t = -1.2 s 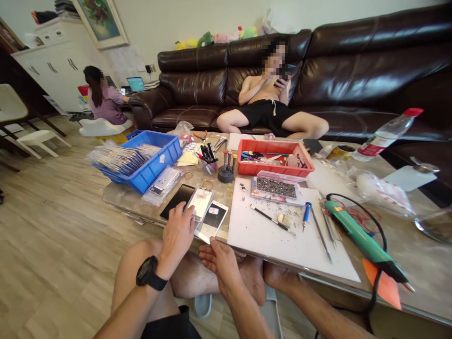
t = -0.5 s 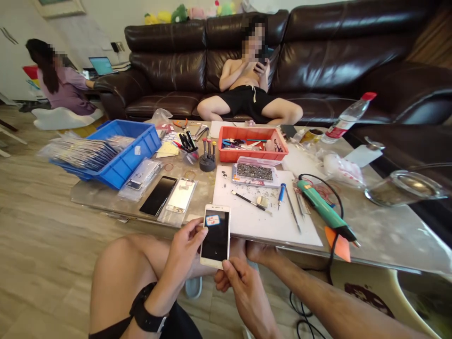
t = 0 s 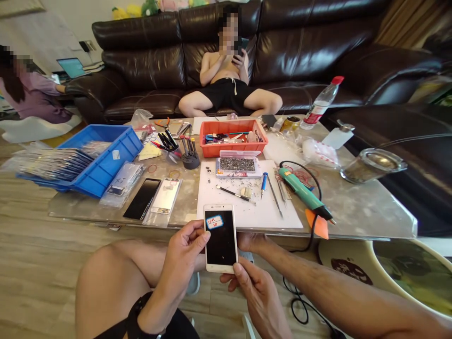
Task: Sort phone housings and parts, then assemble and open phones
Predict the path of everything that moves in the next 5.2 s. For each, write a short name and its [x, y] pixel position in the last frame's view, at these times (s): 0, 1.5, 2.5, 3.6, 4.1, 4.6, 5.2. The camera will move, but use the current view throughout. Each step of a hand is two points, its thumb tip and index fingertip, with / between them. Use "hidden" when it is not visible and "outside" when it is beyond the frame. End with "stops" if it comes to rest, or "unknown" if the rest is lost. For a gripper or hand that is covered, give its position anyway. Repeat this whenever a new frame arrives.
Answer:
white smartphone with stickers: [220, 238] [223, 245] [225, 249] [224, 256] [244, 308] [268, 335] [252, 205]
left hand: [212, 231]/[211, 224] [219, 231]/[232, 230] [214, 229]/[234, 229] [226, 258]/[244, 237] [254, 314]/[247, 259] outside/[269, 273] [259, 192]/[260, 193]
right hand: [234, 261]/[220, 271] [226, 285]/[229, 258] [233, 282]/[235, 266] [244, 288]/[242, 287] outside/[251, 319] outside/[252, 338] [279, 252]/[271, 236]

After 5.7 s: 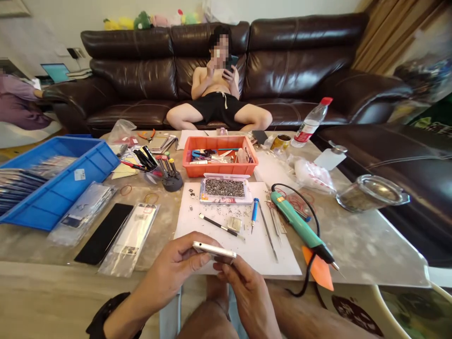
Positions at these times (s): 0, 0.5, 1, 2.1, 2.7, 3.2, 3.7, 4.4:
white smartphone with stickers: [215, 251] [220, 243] [216, 251] [195, 264] [197, 264] [198, 264] [198, 261] [200, 254]
left hand: [212, 254]/[219, 252] [221, 247]/[222, 220] [213, 245]/[209, 217] [194, 253]/[186, 226] [199, 251]/[189, 227] [200, 253]/[189, 228] [202, 250]/[186, 224] [202, 255]/[187, 226]
right hand: [223, 261]/[215, 255] [226, 257]/[212, 256] [221, 259]/[205, 262] [191, 205]/[188, 207] [193, 226]/[189, 230] [194, 229]/[191, 236] [205, 226]/[201, 227] [197, 234]/[202, 240]

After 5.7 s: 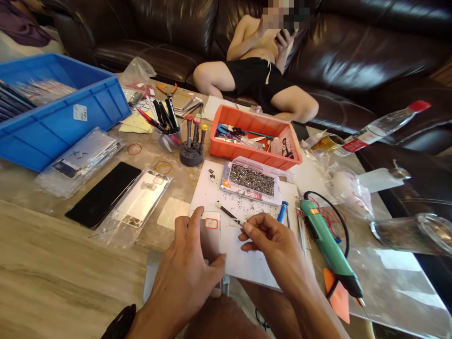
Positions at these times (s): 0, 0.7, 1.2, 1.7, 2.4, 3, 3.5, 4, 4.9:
white smartphone with stickers: [212, 248] [191, 260] [199, 277] [172, 275] hidden hidden hidden hidden hidden
small SIM card tray: [239, 224] [209, 207] stops
left hand: [215, 250]/[202, 209] [186, 245]/[187, 219] [192, 266]/[192, 226] [153, 244]/[173, 244] unknown
right hand: [243, 221]/[246, 231] [221, 212]/[219, 218] [230, 231]/[222, 221] [243, 259]/[231, 246] unknown

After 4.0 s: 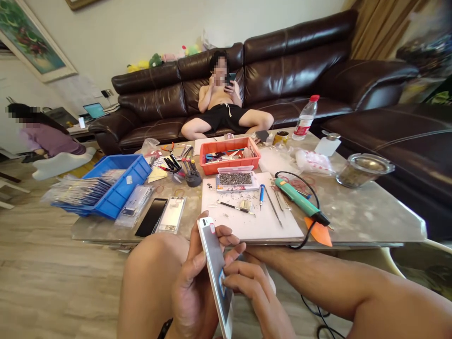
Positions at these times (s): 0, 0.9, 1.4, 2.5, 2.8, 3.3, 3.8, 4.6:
white smartphone with stickers: [216, 276] [210, 274] [221, 274] outside outside outside outside outside
thin metal pry tool: [244, 204] [244, 204] [244, 204] [250, 203] [261, 250] [259, 330] [256, 327] [249, 328]
left hand: [205, 250]/[208, 219] [199, 251]/[203, 220] [228, 252]/[206, 223] [236, 292]/[232, 290] [244, 328]/[233, 320] [242, 318]/outside [243, 322]/outside [245, 318]/outside
right hand: [209, 333]/[219, 281] outside/[216, 286] [222, 309]/[212, 280] [252, 200]/[254, 201] [267, 246]/[268, 232] outside/[258, 328] [254, 337]/outside [251, 332]/outside

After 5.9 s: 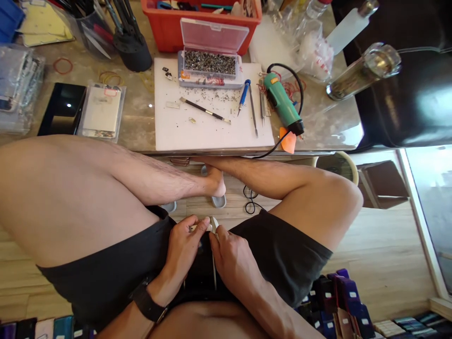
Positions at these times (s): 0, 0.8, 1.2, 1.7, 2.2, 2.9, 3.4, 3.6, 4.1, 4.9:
white smartphone with stickers: [203, 263] [201, 258] [202, 257] [202, 255] [202, 256] [201, 258] [202, 256] [202, 254] [204, 253] [196, 249]
thin metal pry tool: [215, 224] [220, 226] [223, 228] [220, 222] [220, 224] [207, 221] [208, 220] [210, 222] [213, 227] [220, 236]
left hand: [209, 218]/[196, 236] [202, 214]/[194, 234] [200, 214]/[193, 235] [205, 210]/[194, 229] [204, 210]/[195, 228] [204, 212]/[194, 231] [204, 213]/[196, 231] [202, 213]/[195, 229] [205, 211]/[198, 230] [197, 209]/[188, 227]
right hand: [211, 234]/[212, 244] [215, 239]/[220, 261] [214, 248]/[218, 266] [214, 222]/[219, 245] [212, 227]/[220, 247] [206, 222]/[209, 232] [208, 222]/[213, 233] [207, 220]/[209, 229] [218, 221]/[214, 225] [214, 255]/[215, 268]

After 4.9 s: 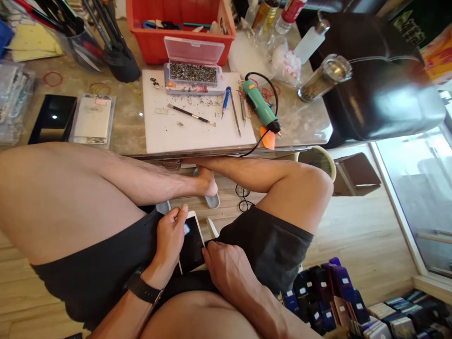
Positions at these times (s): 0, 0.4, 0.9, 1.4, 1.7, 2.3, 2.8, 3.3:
white smartphone with stickers: [190, 243] [191, 241] [195, 217] [193, 216] [193, 207] [193, 204] [187, 195] [187, 204]
thin metal pry tool: [213, 230] [215, 229] [218, 219] [214, 217] [223, 210] [226, 214] [232, 220] [238, 212]
left hand: [189, 205]/[182, 223] [193, 210]/[184, 202] [193, 193]/[211, 199] [190, 196]/[204, 195] [189, 188]/[209, 191] [191, 183]/[203, 180] [175, 186]/[183, 180] [180, 193]/[191, 180]
right hand: [208, 248]/[210, 261] [209, 247]/[211, 260] [216, 220]/[209, 230] [214, 220]/[213, 234] [216, 209]/[218, 224] [216, 213]/[227, 228] [226, 219]/[229, 232] [233, 206]/[223, 211]

